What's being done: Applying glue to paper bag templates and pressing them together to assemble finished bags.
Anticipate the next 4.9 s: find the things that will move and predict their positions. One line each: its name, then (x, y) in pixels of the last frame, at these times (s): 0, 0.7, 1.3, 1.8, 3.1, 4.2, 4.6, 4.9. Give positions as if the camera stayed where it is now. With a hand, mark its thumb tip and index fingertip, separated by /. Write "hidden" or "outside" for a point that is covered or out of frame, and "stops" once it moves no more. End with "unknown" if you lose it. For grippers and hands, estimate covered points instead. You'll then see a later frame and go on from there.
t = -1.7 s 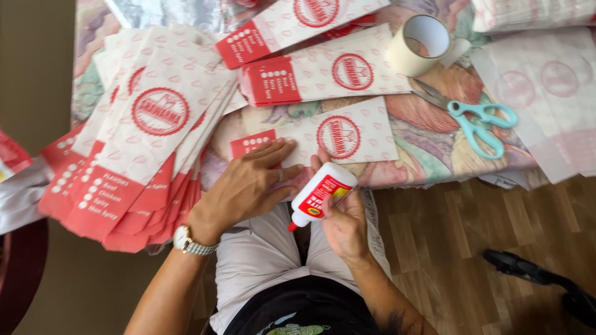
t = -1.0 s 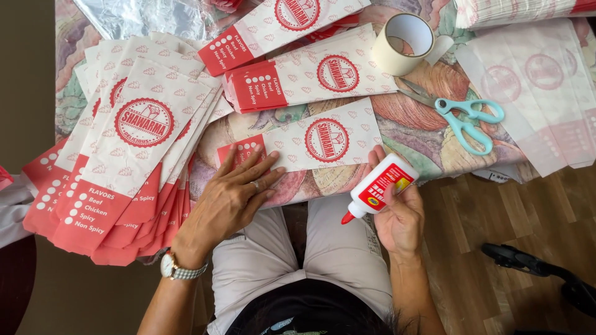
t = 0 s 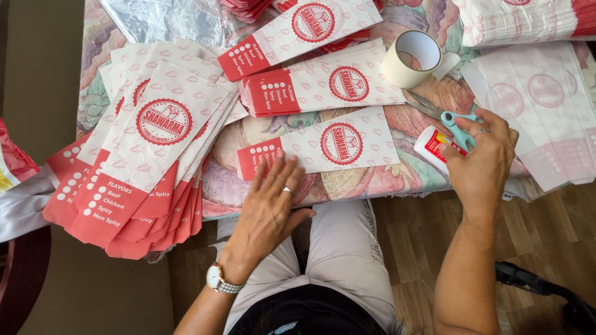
white glue bottle with red tip: (438, 147) (446, 152) (446, 152) (446, 152) (475, 168) (339, 164) (281, 165) (343, 174)
red and white shawarma paper bag: (323, 145) (143, 140) (143, 150) stops
red and white shawarma paper bag: (327, 87) (322, 85) (318, 146) (319, 143) (324, 148) (316, 145) (319, 143) (315, 150)
left hand: (314, 211)/(302, 169) (89, 181)/(72, 178) (247, 164)/(251, 157) (286, 166)/(289, 167) (288, 168)/(284, 167) (278, 150)/(275, 150) (277, 147)/(278, 149) (282, 172)/(285, 163)
right hand: (443, 143)/(454, 119) (361, 104)/(352, 92) (362, 171)/(360, 160) (379, 167)/(375, 164) (473, 170)/(509, 162) (335, 171)/(360, 155) (281, 173)/(303, 152) (346, 176)/(351, 147)

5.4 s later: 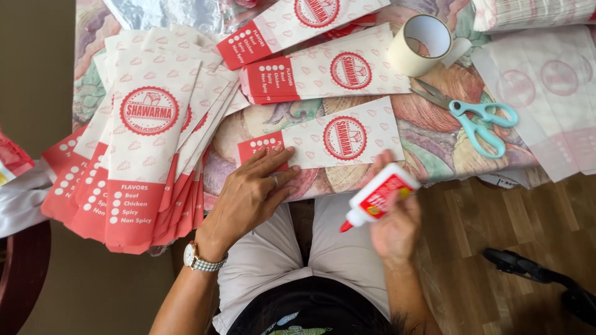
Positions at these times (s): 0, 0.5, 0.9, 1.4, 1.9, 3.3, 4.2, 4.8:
white glue bottle with red tip: (381, 195) (454, 153) (458, 141) (458, 141) (458, 141) (458, 141) (481, 175) (432, 165)
red and white shawarma paper bag: (325, 140) (327, 140) (325, 140) (325, 142) (329, 171) (161, 141) stops
red and white shawarma paper bag: (328, 73) (328, 73) (328, 73) (328, 73) (329, 73) (327, 148) stops
left hand: (293, 188)/(298, 172) (303, 197)/(299, 167) (300, 199)/(301, 167) (278, 198)/(226, 165) (302, 192)/(303, 168) (299, 178)/(299, 174) (290, 154)/(284, 155) (286, 153)/(284, 153)
right hand: (395, 191)/(394, 162) (445, 144)/(472, 132) (388, 152)/(386, 148) (382, 164)/(380, 159) (371, 104)/(365, 86) (398, 161)/(395, 157) (465, 177)/(497, 171) (416, 169)/(449, 159)

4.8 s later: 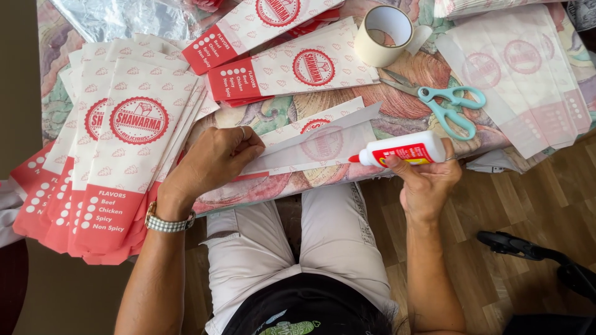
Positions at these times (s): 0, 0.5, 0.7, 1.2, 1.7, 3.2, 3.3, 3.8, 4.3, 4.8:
white glue bottle with red tip: (401, 152) (314, 161) (281, 165) (344, 148) (301, 206) hidden (418, 125) (418, 125) (413, 117) (461, 126)
red and white shawarma paper bag: (303, 144) (299, 141) (303, 138) (295, 141) (299, 146) (252, 145) (169, 130) (100, 135) (106, 138) (106, 138)
red and white shawarma paper bag: (292, 72) (292, 72) (292, 72) (292, 72) (292, 72) (292, 72) (294, 72) (290, 134) (293, 137) (298, 143)
left hand: (256, 152)/(256, 152) (253, 148)/(254, 146) (252, 145)/(254, 145) (256, 155)/(256, 151) (275, 193)/(279, 175) (200, 168)/(194, 154) (119, 151)/(111, 148) (123, 144)/(122, 138) (273, 167)/(271, 151) (268, 156)/(266, 157)
right hand: (388, 157)/(419, 144) (305, 171)/(329, 156) (273, 176)/(295, 159) (348, 157)/(365, 133) (308, 207)/(305, 168) (379, 87)/(377, 77) (348, 88)/(344, 74) (332, 138)/(327, 139) (419, 128)/(443, 104) (450, 135)/(487, 121)

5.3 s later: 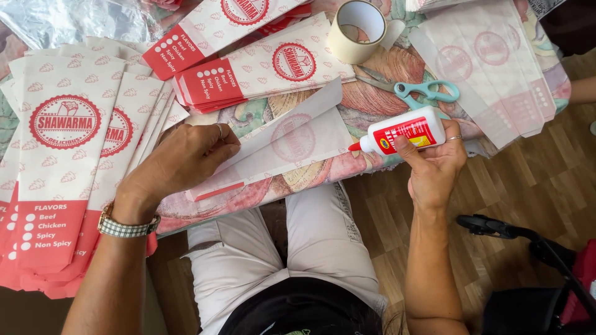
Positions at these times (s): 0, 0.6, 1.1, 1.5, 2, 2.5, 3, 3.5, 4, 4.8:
white glue bottle with red tip: (402, 133) (305, 155) (222, 178) (289, 187) (349, 173) (310, 193) (365, 175) (366, 172) (392, 116) (392, 117)
red and white shawarma paper bag: (275, 147) (260, 143) (262, 141) (257, 151) (271, 148) (270, 147) (272, 148) (269, 149) (274, 179) (59, 161)
red and white shawarma paper bag: (271, 68) (271, 68) (271, 68) (271, 68) (271, 68) (271, 68) (271, 68) (271, 68) (271, 68) (262, 117)
left hand: (232, 151)/(229, 152) (230, 146)/(230, 148) (229, 145)/(232, 149) (249, 194)/(252, 169) (256, 183)/(258, 165) (262, 191)/(262, 176) (262, 190)/(264, 174) (199, 227)/(184, 195) (255, 194)/(263, 177) (103, 147)/(91, 138)
right hand: (395, 138)/(424, 123) (310, 161)/(332, 141) (235, 187)/(253, 160) (306, 181)/(310, 149) (367, 176)/(369, 147) (330, 181)/(321, 151) (376, 171)/(368, 143) (378, 162)/(366, 137) (383, 114)/(404, 100) (318, 117)/(304, 117)

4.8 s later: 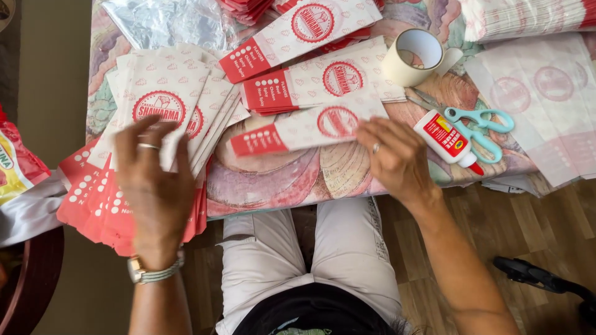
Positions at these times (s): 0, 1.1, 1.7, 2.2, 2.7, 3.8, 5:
red and white shawarma paper bag: (315, 127) (318, 157) stops
left hand: (185, 136)/(180, 127) (267, 192)/(273, 187) (266, 190)/(273, 190) (269, 195)/(274, 191) (291, 202)/(287, 188) (303, 178)/(302, 143) (268, 188)/(273, 168)
right hand: (370, 133)/(357, 131) (382, 168)/(378, 167) (384, 168)/(381, 168) (383, 168)/(380, 169) (329, 176)/(324, 175) (368, 128)/(371, 124) (337, 176)/(350, 125)

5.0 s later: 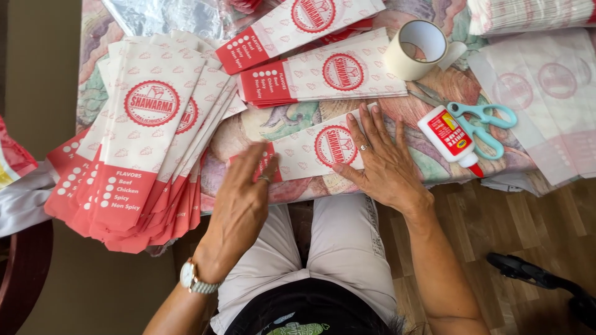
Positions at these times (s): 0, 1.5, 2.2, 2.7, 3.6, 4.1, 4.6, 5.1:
white glue bottle with red tip: (449, 138) (451, 155) (332, 165) (314, 163) (384, 198) (395, 195) (444, 167) (425, 135)
red and white shawarma paper bag: (315, 151) (321, 148) (314, 143) (313, 137) (318, 149) (317, 151) (318, 151) (302, 146)
left hand: (265, 179)/(270, 159) (275, 151)/(268, 151) (272, 145)/(272, 146) (272, 153)/(278, 149) (285, 194)/(294, 183) (268, 200)/(281, 185) (289, 195)/(279, 175) (254, 173)/(257, 161)
right hand: (335, 168)/(349, 116) (442, 158)/(474, 145) (329, 176)/(349, 156) (317, 175)/(334, 152) (397, 194)/(396, 161) (408, 185)/(398, 159) (446, 162)/(444, 149) (419, 113)/(423, 95)

